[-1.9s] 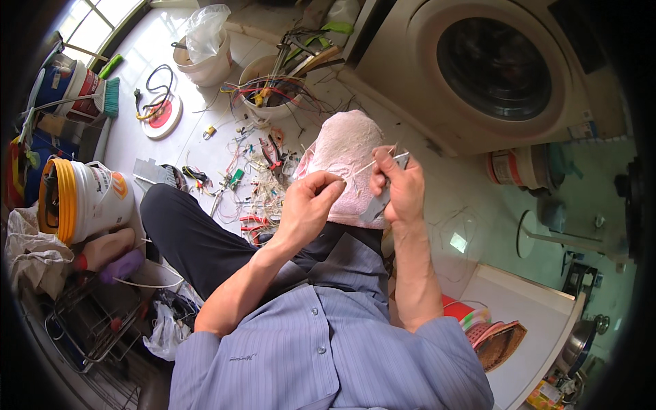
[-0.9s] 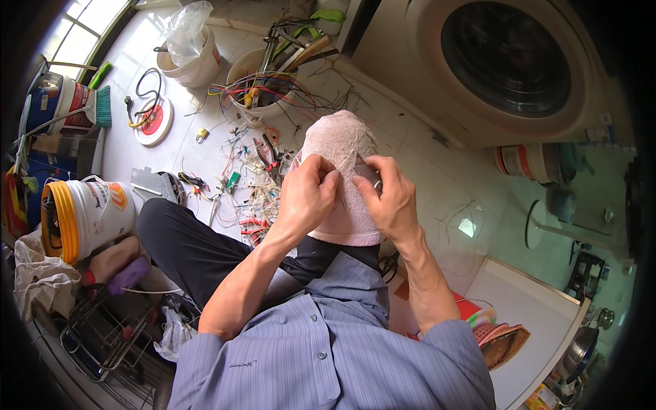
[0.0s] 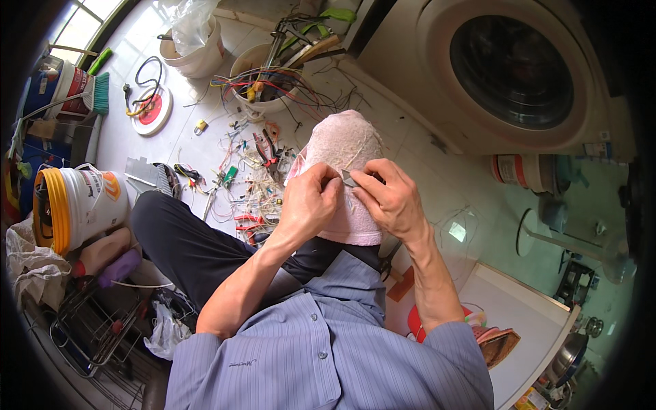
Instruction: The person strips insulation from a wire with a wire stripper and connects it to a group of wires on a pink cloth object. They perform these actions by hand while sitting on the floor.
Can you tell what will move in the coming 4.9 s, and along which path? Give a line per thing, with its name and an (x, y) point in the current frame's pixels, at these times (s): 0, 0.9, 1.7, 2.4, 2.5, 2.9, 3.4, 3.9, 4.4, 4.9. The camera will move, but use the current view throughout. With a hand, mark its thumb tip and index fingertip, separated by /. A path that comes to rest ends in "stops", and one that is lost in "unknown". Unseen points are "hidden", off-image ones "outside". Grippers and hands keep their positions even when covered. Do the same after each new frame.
grey utility knife: (356, 179) (362, 180) (366, 179) (360, 187) stops
thin white wire: (346, 168) (357, 163) (359, 163) (357, 168) (357, 168) (359, 170) stops
left hand: (335, 179)/(333, 183) (333, 185)/(333, 186) (329, 192)/(329, 193) (339, 186)/(338, 186) (339, 187)/(338, 185) (339, 188)/(338, 186) (340, 189)/(339, 188) (344, 189)/(344, 188) (345, 189)/(344, 188) (336, 193)/(336, 191)
right hand: (360, 192)/(358, 175) (366, 191)/(365, 175) (368, 190)/(368, 175) (365, 195)/(361, 181) (365, 195)/(361, 180) (365, 198)/(363, 182) (362, 199)/(360, 183) (366, 200)/(365, 186) stops

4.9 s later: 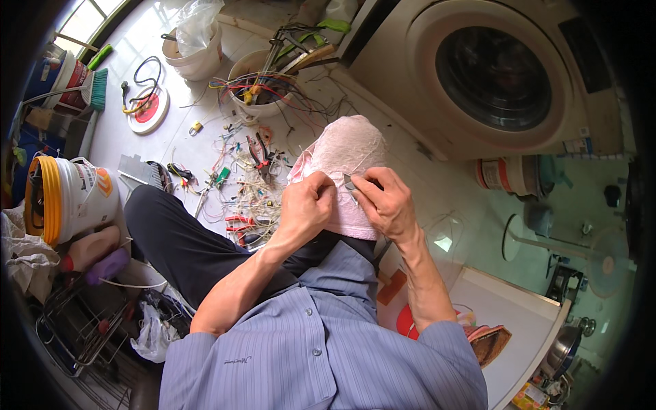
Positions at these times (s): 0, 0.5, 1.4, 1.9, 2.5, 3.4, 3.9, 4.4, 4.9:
grey utility knife: (354, 184) (359, 182) (375, 199) (373, 203) (363, 208) (364, 215) (358, 211) (366, 215) (367, 215)
thin white wire: (355, 169) (347, 179) (349, 201) (343, 197) (337, 204) (353, 196) (344, 198) (367, 166) (368, 164)
left hand: (329, 188)/(329, 187) (330, 196)/(329, 197) (344, 206)/(352, 211) (331, 199)/(338, 199) (329, 210)/(331, 207) (333, 210)/(336, 212) (322, 208)/(326, 211) (297, 191)/(300, 197) (338, 212)/(341, 203)
right hand: (358, 193)/(358, 179) (360, 192)/(363, 176) (355, 193)/(355, 196) (352, 199)/(352, 205) (342, 208)/(346, 213) (358, 196)/(353, 200) (338, 205)/(340, 209) (368, 185)/(369, 184) (373, 182)/(369, 189)

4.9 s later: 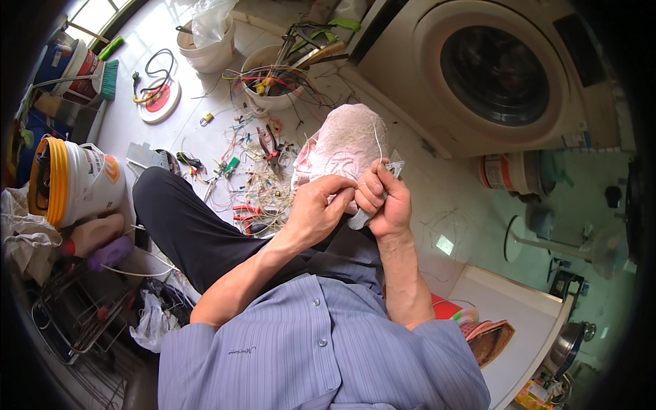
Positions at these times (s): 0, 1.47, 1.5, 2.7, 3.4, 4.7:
grey utility knife: (377, 195) (414, 160) (413, 160) (393, 160) (380, 197) (392, 203)
thin white wire: (378, 147) (417, 115) (415, 116) (383, 149) (360, 187) (365, 198)
left hand: (349, 192)/(352, 185) (305, 217)/(301, 207) (306, 216)/(303, 203) (344, 190)/(346, 198) (352, 190)/(356, 192) (359, 195)/(363, 202)
right hand: (383, 164)/(379, 170) (420, 131)/(418, 135) (418, 132)/(416, 136) (395, 134)/(394, 139) (368, 190)/(370, 178) (373, 202)/(369, 196)

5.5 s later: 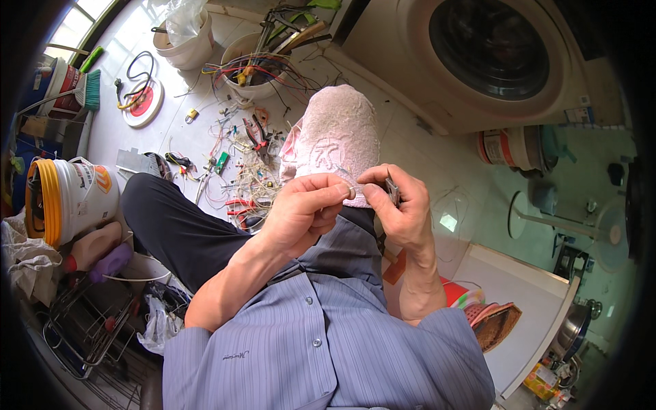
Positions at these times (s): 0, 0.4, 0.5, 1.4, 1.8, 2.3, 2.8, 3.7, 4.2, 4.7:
grey utility knife: (393, 193) (388, 194) (387, 193) (391, 187) (386, 192) (382, 191) (373, 193) (370, 194) (375, 188) (376, 189)
thin white wire: (355, 189) (355, 190) (354, 190) (357, 173) (360, 178) (357, 180) (354, 172) (346, 181) stops
left hand: (343, 186)/(345, 194) (347, 194)/(352, 196) (347, 193)/(352, 196) (341, 184)/(345, 190) (346, 188)/(351, 193) (345, 196)/(351, 197) (337, 193)/(341, 185) (333, 197)/(341, 199) (341, 195)/(346, 196) (331, 202)/(337, 207)
right hand: (367, 187)/(366, 180) (363, 192)/(365, 188) (363, 192)/(364, 188) (372, 174)/(374, 169) (358, 187)/(356, 188) (364, 174)/(360, 176) (360, 172)/(357, 177) (349, 182)/(349, 191) (355, 174)/(355, 182) (357, 172)/(358, 180)

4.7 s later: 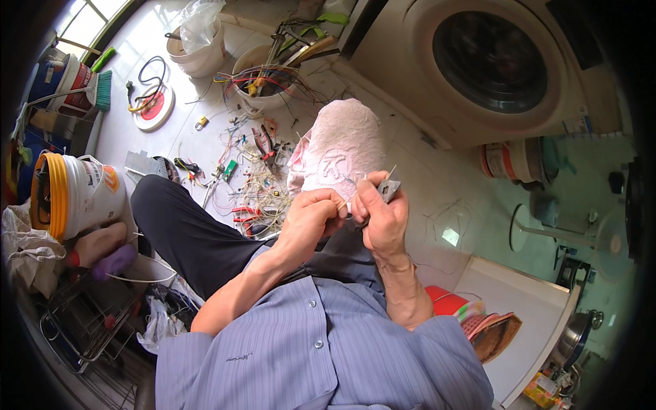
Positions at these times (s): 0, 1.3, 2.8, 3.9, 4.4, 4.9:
grey utility knife: (381, 198) (437, 116) (360, 151) (364, 149) stops
thin white wire: (353, 187) (396, 124) (373, 124) (365, 135) (357, 140) (362, 135)
left hand: (338, 209)/(344, 214) (355, 162)/(354, 161) (341, 154)/(339, 159) (327, 177)/(324, 178) (315, 193)/(313, 198) (339, 167)/(340, 171)
right hand: (364, 181)/(364, 189) (439, 85)/(432, 92) (360, 161)/(363, 144) (362, 161)/(367, 144) stops

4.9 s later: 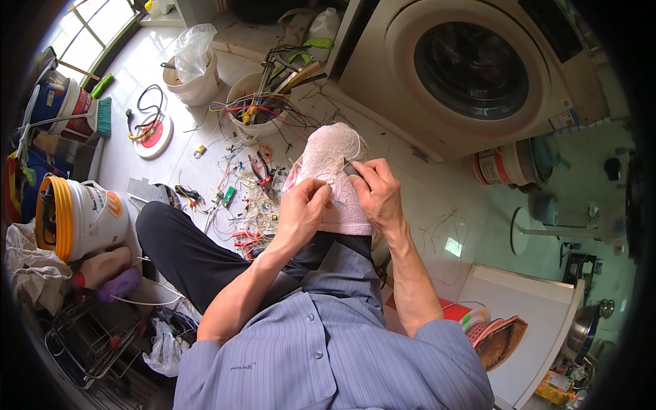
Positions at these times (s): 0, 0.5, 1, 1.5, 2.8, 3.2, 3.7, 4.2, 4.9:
grey utility knife: (353, 170) (350, 180) (348, 181) stops
left hand: (329, 191)/(330, 194) (330, 182)/(329, 188) (329, 186)/(327, 186) (328, 190)/(327, 199) (331, 188)/(331, 197) (329, 191)/(329, 200) (324, 200)/(325, 207) (327, 190)/(326, 194) (324, 202)/(323, 203)
right hand: (354, 180)/(358, 165) (352, 189)/(354, 176) (350, 191)/(351, 175) (350, 194)/(352, 178) (349, 196)/(347, 184) (348, 195)/(347, 182) stops

